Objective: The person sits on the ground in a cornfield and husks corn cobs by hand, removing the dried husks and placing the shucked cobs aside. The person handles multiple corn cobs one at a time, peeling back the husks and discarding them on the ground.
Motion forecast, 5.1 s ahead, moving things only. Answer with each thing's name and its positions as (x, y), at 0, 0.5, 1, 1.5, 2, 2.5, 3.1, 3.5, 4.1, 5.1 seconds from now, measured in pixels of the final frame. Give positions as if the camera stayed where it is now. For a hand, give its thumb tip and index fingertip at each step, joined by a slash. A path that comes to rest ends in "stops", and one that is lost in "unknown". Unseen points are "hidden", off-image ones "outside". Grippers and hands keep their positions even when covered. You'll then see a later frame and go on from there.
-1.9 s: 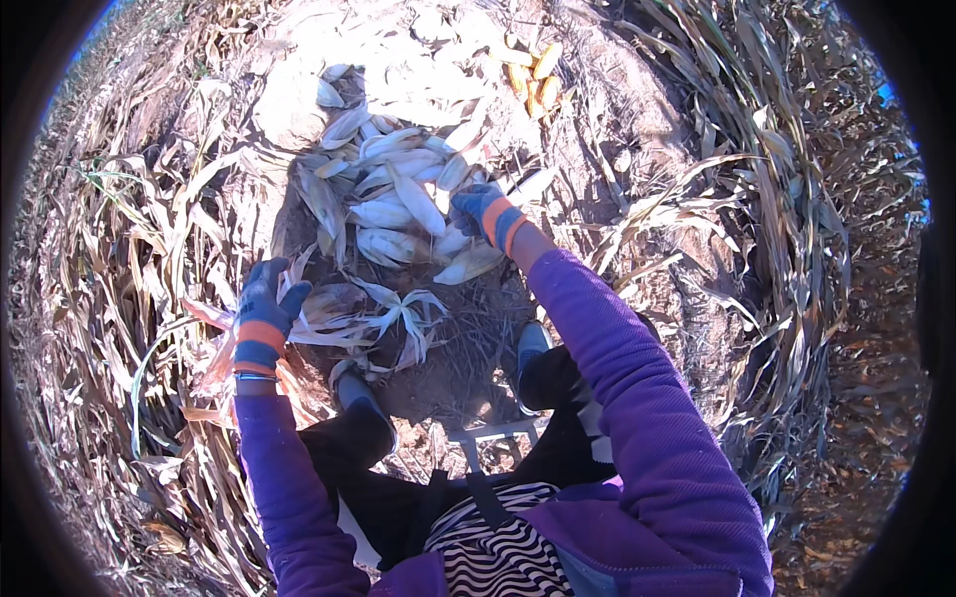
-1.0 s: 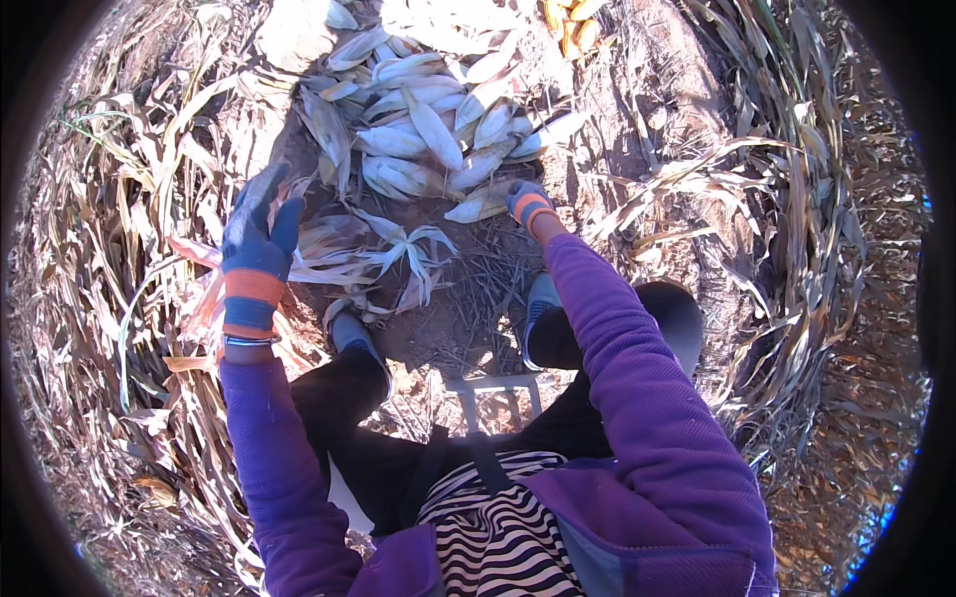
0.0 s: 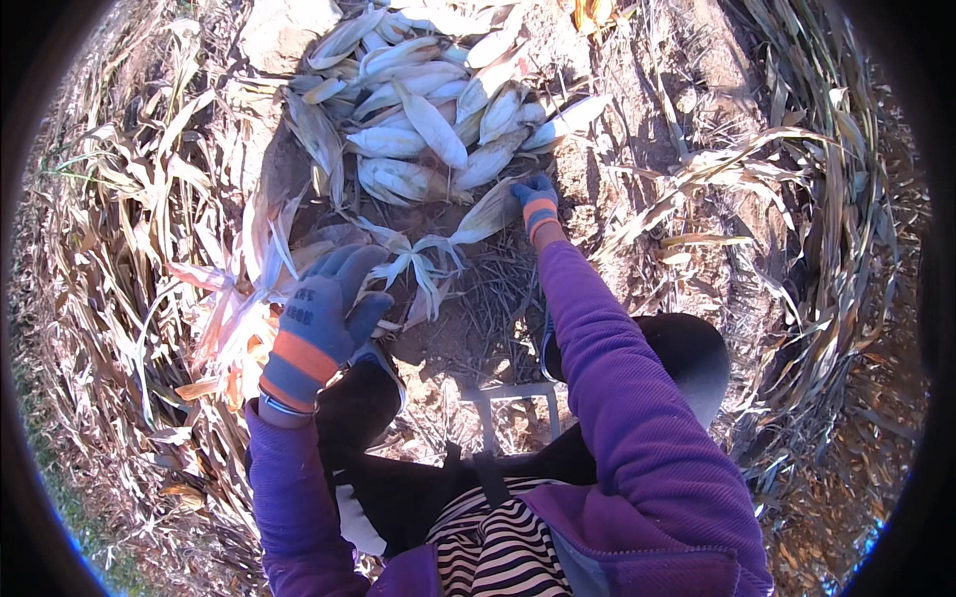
large corn cob: (487, 213) (462, 224) (434, 231) (386, 300) (400, 296) (413, 268) (410, 285) (421, 277) (425, 262) (323, 212)
left hand: (383, 300)/(382, 254) (384, 302)/(384, 261) (382, 280)/(375, 255) (371, 242)/(360, 215) (383, 258)/(376, 220) (367, 233)/(352, 193) (363, 241)/(356, 203) (381, 247)/(375, 206) (396, 239)/(384, 202) (251, 210)/(260, 198)
right hand: (508, 186)/(518, 182) (471, 194)/(475, 178) (441, 205)/(438, 193) (388, 230)/(379, 211) (401, 219)/(390, 207) (427, 184)/(423, 170) (391, 247)/(393, 206) (415, 205)/(412, 185) (451, 167)/(443, 161) (529, 121)/(505, 122)

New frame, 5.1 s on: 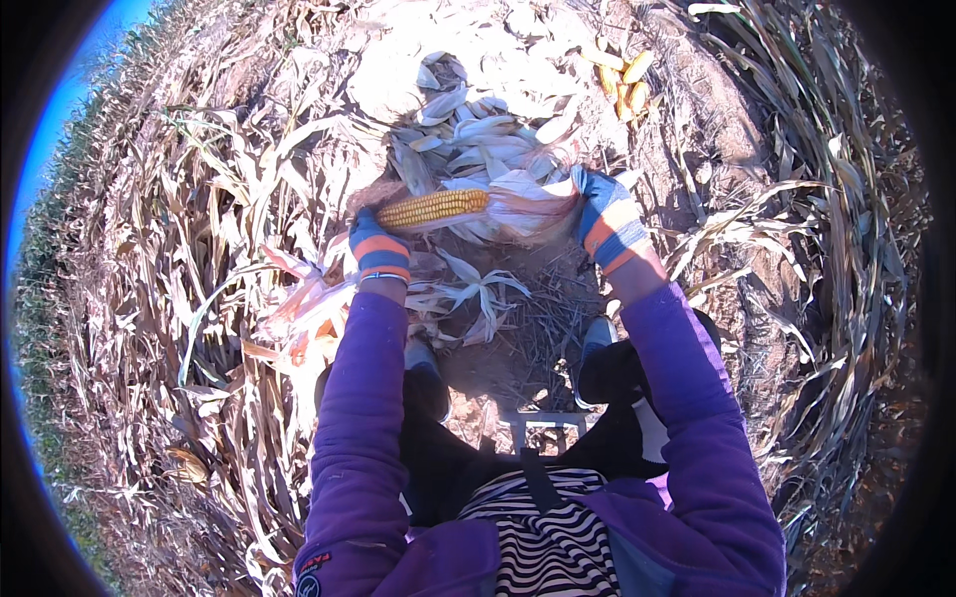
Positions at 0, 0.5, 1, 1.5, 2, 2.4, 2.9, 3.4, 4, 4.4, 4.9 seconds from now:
large corn cob: (433, 209) (411, 205) (424, 220) (456, 228) (485, 239) (519, 206) (532, 209) (533, 210) (516, 223) stops
pinkish dried corn husk: (526, 206) (515, 212) (506, 259) (511, 297) (474, 292) (463, 266) (482, 277) (498, 273) (496, 316) (484, 314) (475, 322)
left hand: (365, 208)/(372, 204) (339, 202)/(351, 196) (358, 195)/(367, 200) (407, 213)/(398, 200) (437, 209)/(451, 198) (363, 217)/(379, 210) (398, 255)/(392, 235) (323, 202)/(322, 218) (506, 278)/(485, 232) (494, 263)/(487, 235) (487, 269)/(481, 242)
right hand: (573, 165)/(558, 167) (572, 191)/(568, 193) (525, 206)/(523, 192) (487, 255)/(492, 217) (465, 260)/(483, 213) (532, 190)/(536, 180) (537, 196)/(539, 189) (524, 205)/(535, 186) (511, 213)/(520, 196) (529, 205)/(530, 193) (519, 211)/(522, 195)

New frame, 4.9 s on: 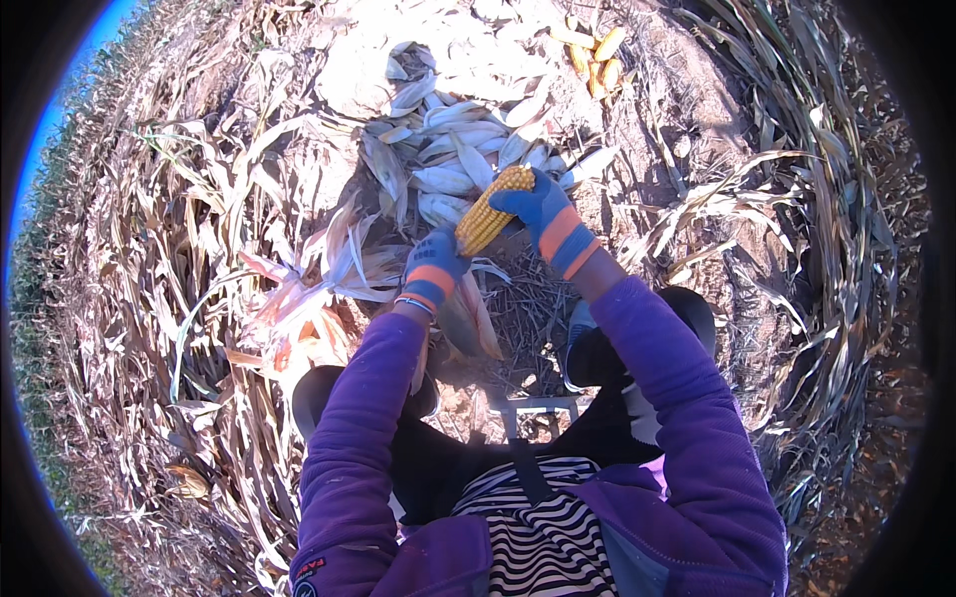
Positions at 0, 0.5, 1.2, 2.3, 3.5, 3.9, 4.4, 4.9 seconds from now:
large corn cob: (491, 210) (477, 215) (514, 182) (611, 48) hidden hidden hidden hidden
pinkish dried corn husk: (460, 310) (457, 305) (318, 261) (314, 288) stops
corn cob in pale husk: (535, 157) (535, 157) (535, 157) (535, 157) (534, 155) (489, 163) (414, 193) (396, 200)
left hand: (466, 257)/(457, 229) (452, 239)/(441, 229) (282, 228)/(258, 207) (366, 217)/(363, 205) (447, 246)/(450, 223) (443, 215)/(436, 192) (410, 175)/(401, 164) (399, 176)/(403, 167)
right hand: (492, 196)/(496, 179) (466, 221)/(481, 190) (557, 159)/(542, 162) (608, 121)/(603, 123) (516, 181)/(525, 176) (472, 198)/(490, 184) (418, 249)/(438, 213) (433, 237)/(445, 200)

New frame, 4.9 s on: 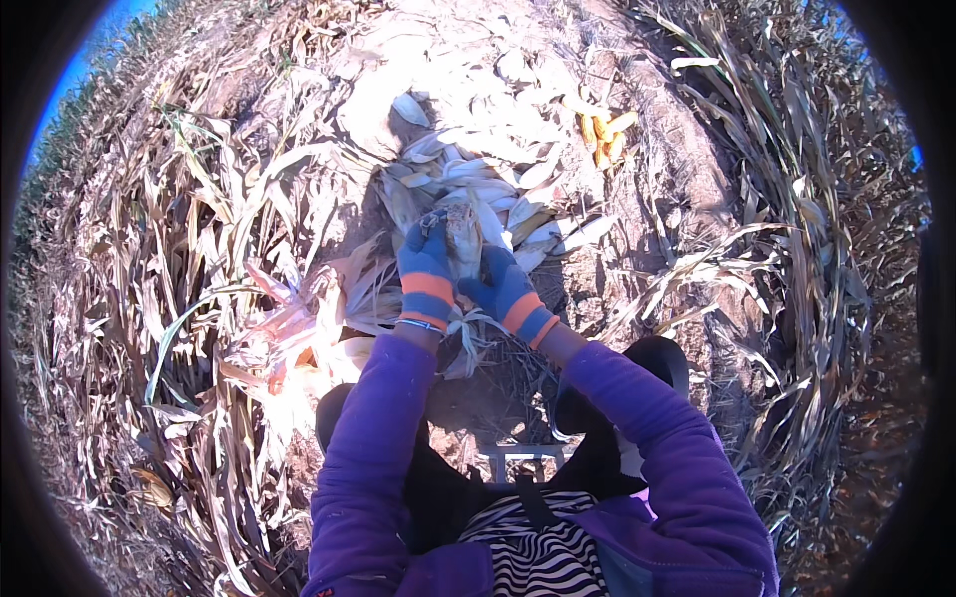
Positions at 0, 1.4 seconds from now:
corn cob in pale husk: (463, 242) (495, 252)
left hand: (442, 221)/(446, 213) (464, 242)/(460, 226)
right hand: (464, 281)/(477, 250) (523, 226)/(518, 227)

